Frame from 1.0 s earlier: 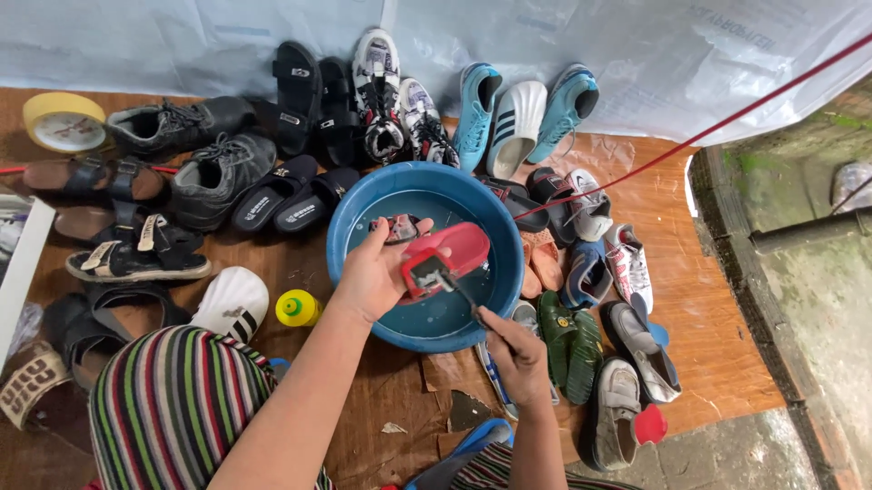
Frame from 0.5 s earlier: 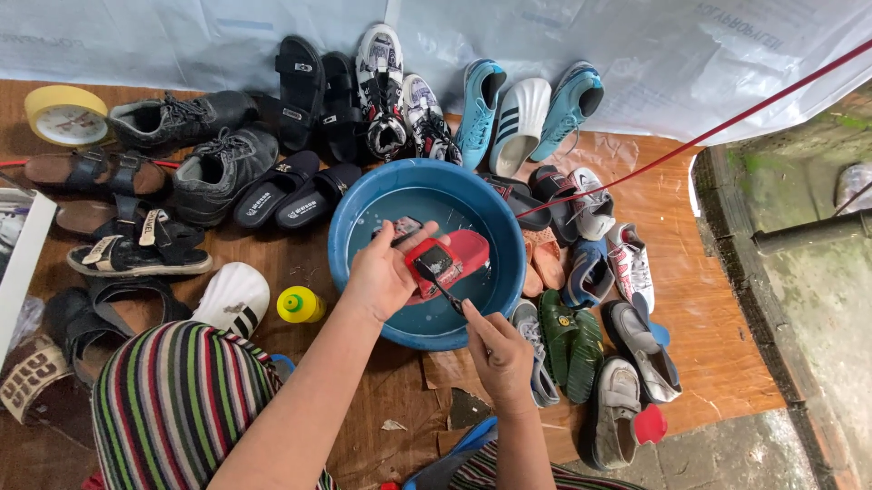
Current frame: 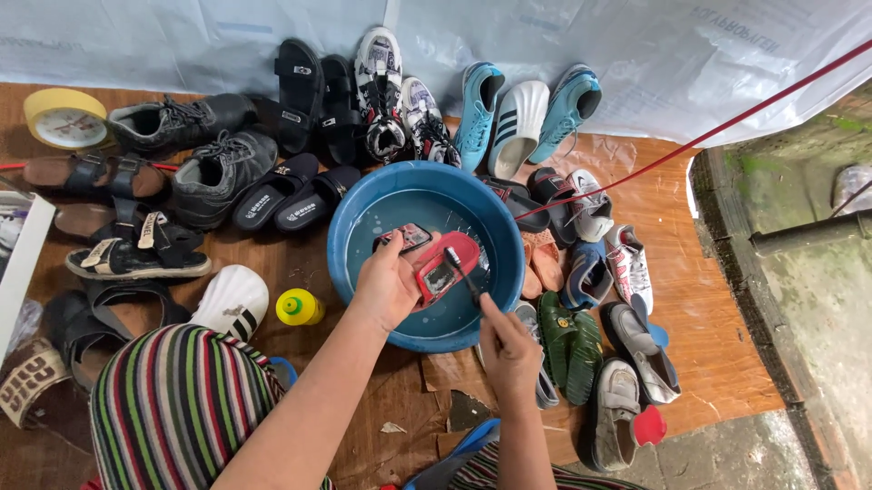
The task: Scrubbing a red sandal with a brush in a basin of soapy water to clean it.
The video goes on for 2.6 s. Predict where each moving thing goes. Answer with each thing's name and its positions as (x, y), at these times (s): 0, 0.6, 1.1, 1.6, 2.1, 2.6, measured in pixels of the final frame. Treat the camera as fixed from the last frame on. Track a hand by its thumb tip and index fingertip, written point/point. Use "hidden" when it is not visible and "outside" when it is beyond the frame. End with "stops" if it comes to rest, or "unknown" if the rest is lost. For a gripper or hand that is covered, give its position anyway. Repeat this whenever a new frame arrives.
red sandal: (444, 264) (465, 295) (483, 286) (463, 252) (464, 261) (458, 259)
black-handled brush: (467, 279) (487, 265) (509, 262) (483, 272) (484, 290) (472, 306)
left hand: (388, 226)/(428, 231) (415, 245)/(444, 250) (452, 295)/(456, 278) (437, 268)/(436, 256) (429, 269)/(429, 249) (420, 269)/(426, 245)
right hand: (489, 322)/(483, 294) (475, 310)/(477, 298) (485, 303)/(488, 295) (491, 321)/(497, 288) (476, 333)/(485, 303) (467, 349)/(478, 319)

